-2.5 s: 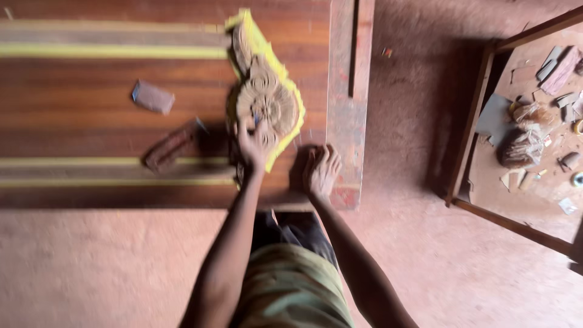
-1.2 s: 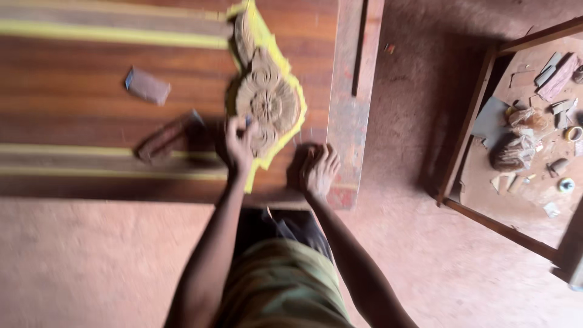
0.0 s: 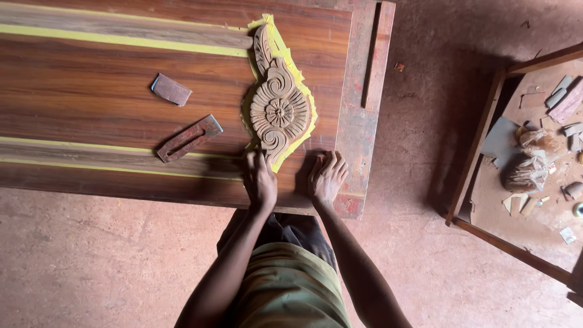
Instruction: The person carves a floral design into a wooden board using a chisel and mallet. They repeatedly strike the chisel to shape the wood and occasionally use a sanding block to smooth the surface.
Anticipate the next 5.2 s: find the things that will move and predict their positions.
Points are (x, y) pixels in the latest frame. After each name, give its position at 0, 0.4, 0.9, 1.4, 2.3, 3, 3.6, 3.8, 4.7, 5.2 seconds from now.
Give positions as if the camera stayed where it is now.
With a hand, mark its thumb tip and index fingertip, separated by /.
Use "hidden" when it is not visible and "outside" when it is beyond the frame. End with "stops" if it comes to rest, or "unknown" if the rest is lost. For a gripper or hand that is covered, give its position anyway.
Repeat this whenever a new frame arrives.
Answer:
small folded blue-backed sandpaper piece: hidden hidden (244, 158) (245, 148) (243, 137) (249, 157) (248, 155) (246, 156) (245, 162) (247, 148)
left hand: (266, 155)/(262, 149) (266, 157)/(264, 148) (251, 158)/(246, 165) (255, 146)/(245, 148) (253, 144)/(244, 150) (257, 142)/(246, 149) (257, 141)/(245, 148) (257, 142)/(246, 148) (256, 146)/(246, 151) (257, 156)/(247, 160)

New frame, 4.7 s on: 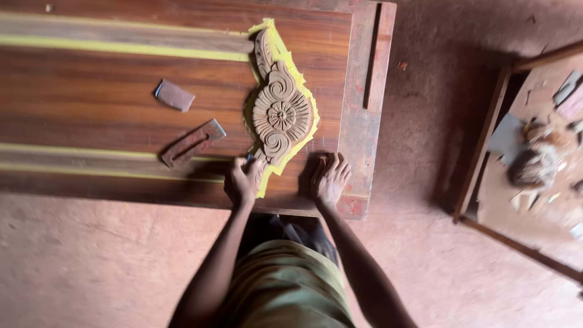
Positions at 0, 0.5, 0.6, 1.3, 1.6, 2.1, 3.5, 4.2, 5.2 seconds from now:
small folded blue-backed sandpaper piece: (250, 160) (252, 147) (252, 162) (256, 151) hidden hidden hidden (258, 157) (241, 173)
left hand: (261, 145)/(251, 150) (262, 155)/(252, 159) (263, 152)/(252, 155) (258, 154)/(253, 156) (260, 157)/(257, 157) (260, 157)/(257, 156) (246, 158)/(252, 153) (263, 157)/(257, 158) (249, 169)/(243, 175)

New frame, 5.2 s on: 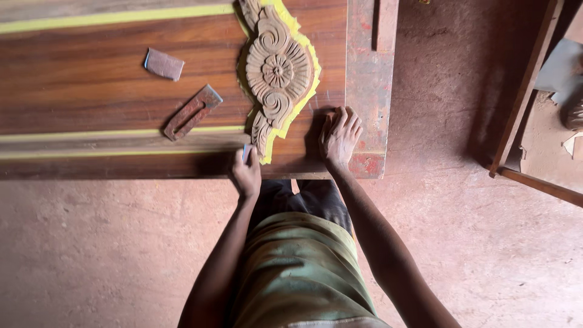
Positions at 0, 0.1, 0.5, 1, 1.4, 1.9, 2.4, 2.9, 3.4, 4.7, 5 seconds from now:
left hand: (255, 147)/(250, 154) (250, 150)/(246, 153) (253, 142)/(250, 138) (249, 147)/(249, 137) (217, 137)/(220, 132) (246, 141)/(247, 146) (244, 135)/(243, 141) (250, 136)/(250, 143) (252, 146)/(252, 152) (285, 115)/(278, 115) (286, 112)/(280, 110)

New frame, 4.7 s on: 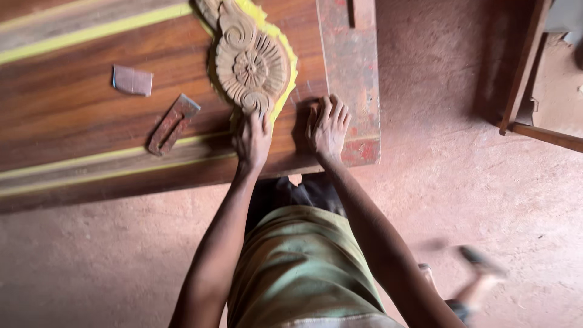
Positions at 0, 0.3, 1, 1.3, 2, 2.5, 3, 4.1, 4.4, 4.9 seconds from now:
small folded blue-backed sandpaper piece: hidden hidden (212, 133) (261, 162) (274, 125) (243, 109) (227, 96) (236, 104) (240, 111) (234, 104)
left hand: (266, 118)/(259, 119) (266, 115)/(259, 114) (221, 128)/(220, 130) (268, 176)/(262, 161) (124, 188)/(117, 194) unknown
right hand: (312, 112)/(325, 99) (312, 111)/(326, 97) (312, 119)/(325, 106) (263, 169)/(264, 148) (270, 131)/(275, 132) (239, 109)/(246, 109) (228, 105)/(235, 105) (228, 105)/(236, 105) (233, 109)/(241, 110) (231, 106)/(236, 106)

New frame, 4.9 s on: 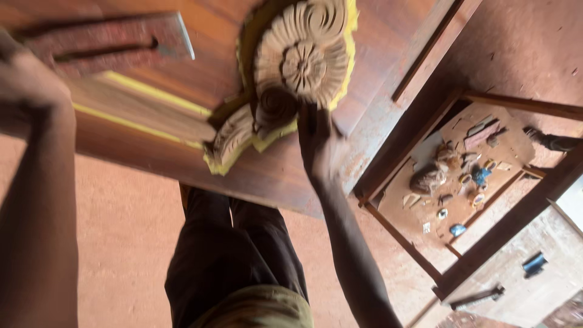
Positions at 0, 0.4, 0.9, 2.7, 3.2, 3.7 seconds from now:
small folded blue-backed sandpaper piece: (311, 109) (319, 129) (313, 115) (328, 111) (325, 114) (334, 116)
left hand: outside/(18, 29) (6, 51)/(16, 46) outside/(13, 46) unknown
right hand: (306, 108)/(311, 113) (314, 126)/(321, 137) (307, 114)/(310, 114) (324, 111)/(329, 106) (319, 114)/(322, 106) (332, 121)/(337, 121)

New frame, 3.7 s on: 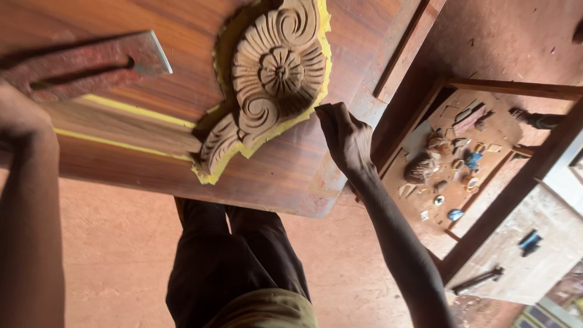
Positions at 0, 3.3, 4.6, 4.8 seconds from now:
small folded blue-backed sandpaper piece: (323, 109) (331, 89) (286, 118) (292, 108)
right hand: (322, 115)/(327, 114) (327, 94)/(325, 86) (286, 113)/(286, 108) (291, 115)/(296, 108)

